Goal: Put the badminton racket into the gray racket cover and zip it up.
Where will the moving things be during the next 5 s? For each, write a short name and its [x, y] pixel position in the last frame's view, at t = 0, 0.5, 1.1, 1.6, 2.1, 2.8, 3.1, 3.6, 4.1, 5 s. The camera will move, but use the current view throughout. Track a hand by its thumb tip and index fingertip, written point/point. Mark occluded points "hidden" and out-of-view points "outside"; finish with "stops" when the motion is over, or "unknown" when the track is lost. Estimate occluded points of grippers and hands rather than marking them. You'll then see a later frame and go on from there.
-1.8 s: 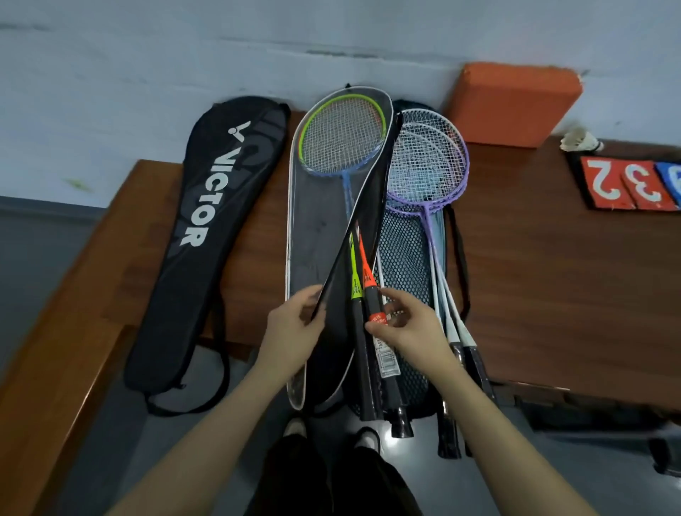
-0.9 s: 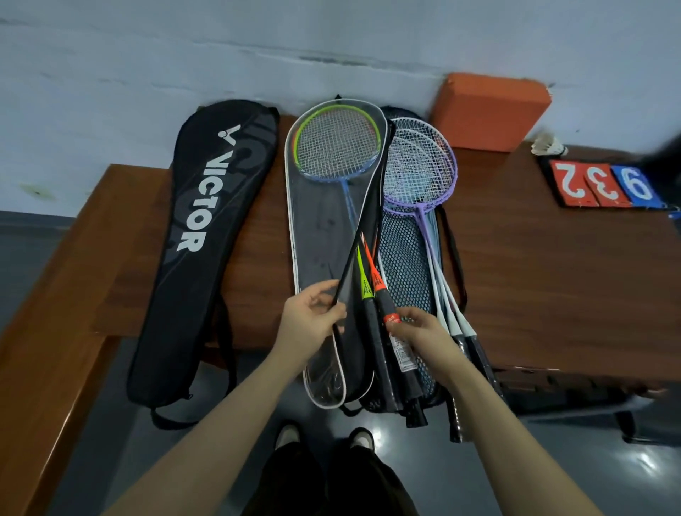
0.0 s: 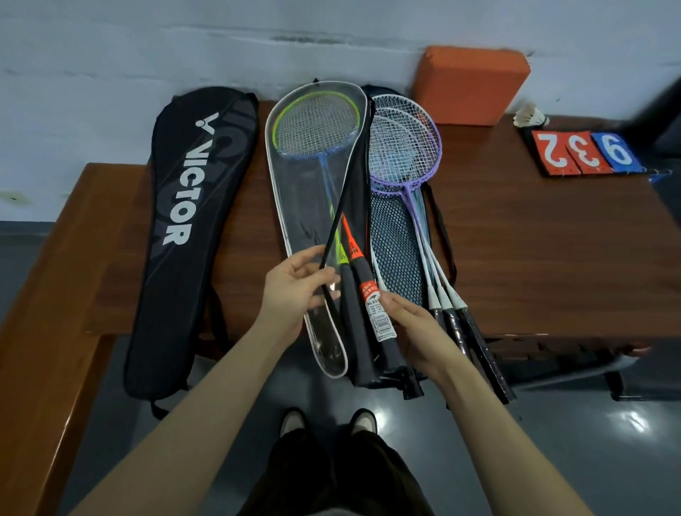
gray racket cover with clear front: [312, 213] [327, 218] [348, 232] [318, 244] [306, 234] [310, 241] [329, 237] [367, 220] [353, 208] [334, 194]
green and blue racket: [332, 213] [338, 216] [348, 215] [326, 204] [317, 204] [308, 218] [323, 226] [355, 221] [349, 218] [340, 219]
orange and blue racket: [343, 215] [351, 220] [368, 225] [344, 232] [332, 217] [320, 226] [337, 235] [373, 222] [362, 213] [345, 208]
left hand: [337, 270]/[330, 247] [368, 345]/[371, 313] [386, 358]/[360, 285] [364, 341]/[357, 306] [339, 344]/[342, 308] [325, 362]/[330, 323] [361, 361]/[365, 321] [394, 310]/[387, 285] [334, 232]/[325, 213] [305, 181]/[304, 180]
right hand: [377, 300]/[364, 297] [382, 297]/[398, 302] [420, 360]/[396, 306] [405, 345]/[382, 296] [378, 332]/[370, 307] [347, 356]/[351, 336] [378, 357]/[380, 334] [445, 304]/[448, 297] [394, 220]/[402, 214] [367, 141]/[380, 136]

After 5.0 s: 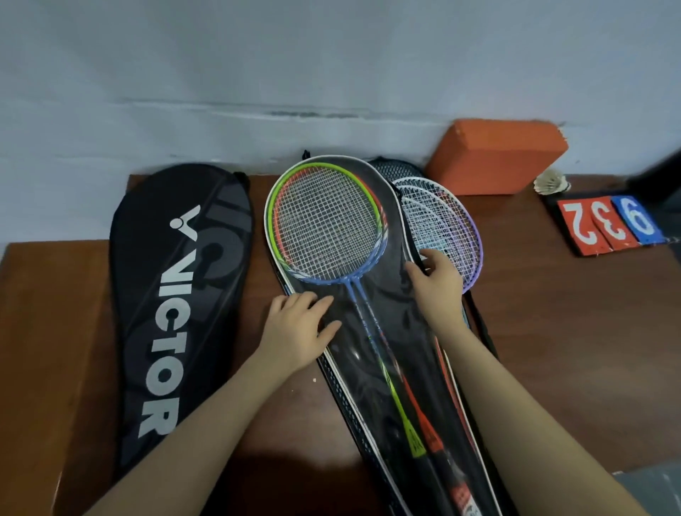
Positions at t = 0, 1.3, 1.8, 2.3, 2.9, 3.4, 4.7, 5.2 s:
gray racket cover with clear front: [372, 330] [376, 329] [368, 303] [369, 309] [379, 329] [376, 345] [418, 379] [435, 404]
green and blue racket: [378, 351] [384, 367] [376, 341] [379, 348] [392, 362] [390, 374] [413, 396] [425, 404]
orange and blue racket: [390, 351] [400, 367] [392, 340] [399, 348] [411, 368] [408, 382] [430, 396] [442, 404]
left hand: [338, 321]/[327, 303] [351, 213]/[359, 202] [337, 177]/[351, 154] [349, 179]/[362, 169] [351, 181]/[366, 167] [388, 248]/[385, 246] [449, 331]/[452, 327] [484, 426]/[491, 406]
right hand: [410, 259]/[421, 246] [377, 196]/[368, 189] [360, 179]/[354, 173] [375, 197]/[368, 195] [417, 258]/[407, 254] [403, 268]/[395, 263] [483, 397]/[473, 387] [505, 441]/[496, 434]

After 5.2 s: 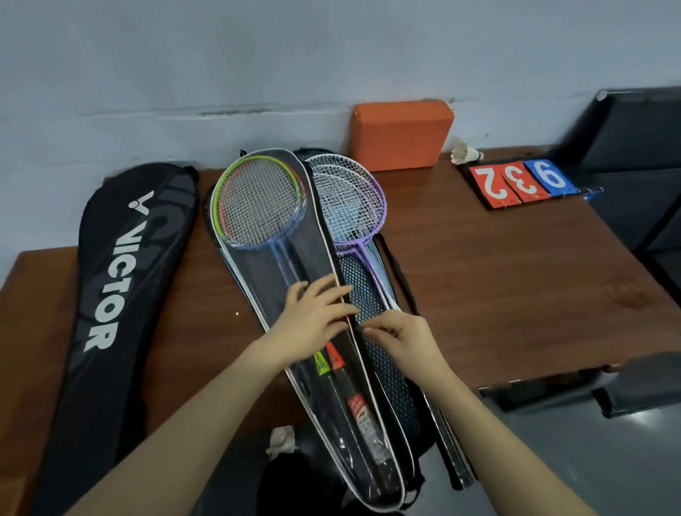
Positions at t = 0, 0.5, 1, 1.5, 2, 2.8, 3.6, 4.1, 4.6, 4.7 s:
gray racket cover with clear front: [306, 303] [311, 307] [310, 305] [318, 277] [327, 271] [306, 275] [288, 301] [282, 314] [218, 323] [196, 317]
green and blue racket: [298, 303] [302, 306] [303, 312] [307, 276] [317, 275] [304, 281] [286, 302] [272, 305] [203, 307] [181, 302]
orange and blue racket: [313, 303] [317, 306] [317, 309] [318, 275] [329, 273] [317, 280] [298, 299] [285, 301] [218, 302] [196, 296]
left hand: [350, 320]/[361, 308] [359, 317]/[360, 318] [381, 365]/[388, 365] [381, 305]/[385, 306] [390, 292]/[392, 292] [334, 342]/[313, 315] [294, 354]/[265, 326] [258, 331]/[236, 306] [177, 340]/[163, 308] [147, 334]/[134, 303]
right hand: [365, 329]/[359, 325] [389, 367]/[383, 364] [402, 383]/[396, 380] [436, 387]/[431, 385] [472, 395]/[464, 394] [391, 342]/[395, 317] [335, 321]/[339, 286] [307, 302]/[317, 266] [248, 314]/[253, 275] [222, 309]/[229, 268]

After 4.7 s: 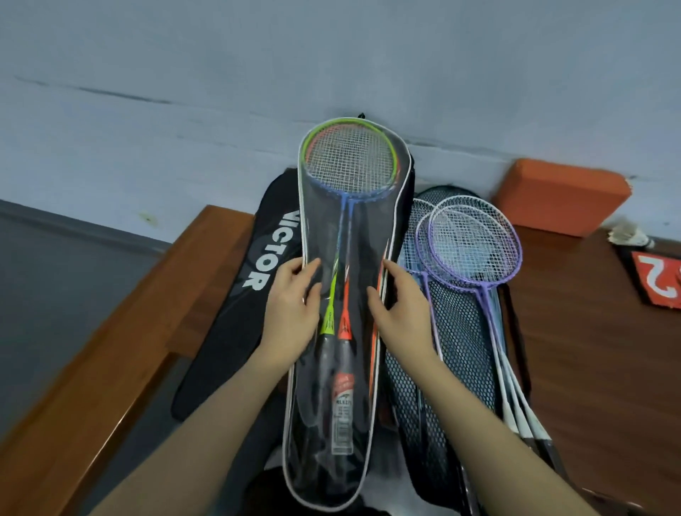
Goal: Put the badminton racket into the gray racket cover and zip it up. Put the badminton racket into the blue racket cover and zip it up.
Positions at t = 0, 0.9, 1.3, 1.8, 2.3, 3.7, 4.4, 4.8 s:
gray racket cover with clear front: [343, 287] [261, 279] [263, 282] [257, 270] stops
green and blue racket: [335, 271] [253, 266] [255, 268] stops
orange and blue racket: [347, 271] [262, 270] stops
blue mesh racket cover: [410, 330] [410, 330] [410, 330] [410, 330] [410, 330] [410, 330] [412, 272] [442, 259]
bunch of purple and white rackets: [503, 356] [503, 356] [503, 356] [503, 356] [496, 346] [466, 325] [471, 308] [491, 284]
single purple and white racket: hidden hidden hidden hidden hidden [508, 380] [502, 357] [502, 336]
left hand: [313, 284]/[314, 258] [229, 283]/[226, 259] [235, 287]/[232, 269] [344, 298]/[345, 288] [445, 332]/[445, 316] [401, 309]/[387, 295] [399, 265]/[395, 245] [426, 228]/[424, 206]
right hand: [371, 287]/[385, 258] [273, 281]/[286, 262] [284, 284]/[293, 268] [396, 305]/[399, 298] [488, 338]/[494, 324] [456, 311]/[458, 290] [462, 300]/[466, 282] [483, 277]/[488, 256]

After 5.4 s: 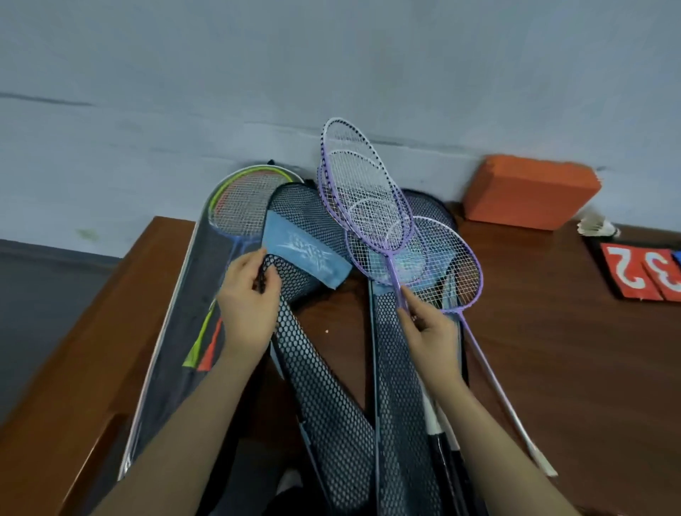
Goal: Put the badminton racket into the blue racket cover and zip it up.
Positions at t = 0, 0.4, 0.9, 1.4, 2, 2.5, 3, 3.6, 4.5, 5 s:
blue mesh racket cover: [293, 330] [267, 331] [278, 326] [274, 321] [253, 327] [236, 327] [260, 323] [275, 327] [279, 331] [287, 331]
bunch of purple and white rackets: [408, 314] [356, 332] [391, 321] [397, 314] [379, 303] [374, 295] [394, 294] [416, 337] [442, 341] [442, 341]
left hand: [268, 266]/[260, 248] [239, 312]/[242, 289] [328, 300]/[315, 280] [316, 267]/[313, 270] [291, 283]/[290, 273] [264, 235]/[263, 239] [284, 246]/[289, 250] [322, 277]/[320, 278] [361, 315]/[362, 306] [389, 329]/[382, 335]
right hand: [400, 310]/[403, 282] [354, 328]/[359, 303] [386, 318]/[388, 294] [390, 309]/[395, 286] [370, 300]/[375, 276] [364, 294]/[371, 268] [383, 291]/[389, 263] [410, 329]/[413, 306] [418, 343]/[409, 329] [435, 335]/[427, 327]

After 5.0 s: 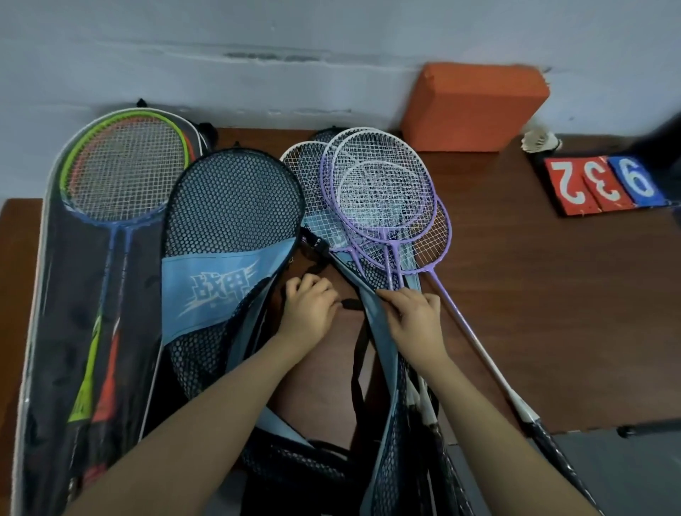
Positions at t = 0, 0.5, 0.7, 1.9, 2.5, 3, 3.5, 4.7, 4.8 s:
blue mesh racket cover: [213, 335] [218, 339] [216, 340] [208, 342] [152, 352] [137, 330] [184, 273] [217, 328] [219, 329]
left hand: [337, 304]/[331, 310] [312, 295]/[312, 298] [301, 298]/[302, 300] [224, 331]/[210, 300] [116, 274]/[121, 259] [42, 256]/[52, 233] [121, 262]/[81, 175] [166, 342]/[171, 300] [170, 337]/[182, 304]
right hand: [389, 302]/[379, 293] [380, 299]/[372, 290] [330, 320]/[326, 311] [304, 320]/[304, 301] [193, 278]/[233, 253] [161, 261]/[172, 235] [207, 187]/[188, 124] [227, 296]/[237, 264] [235, 322]/[241, 293]

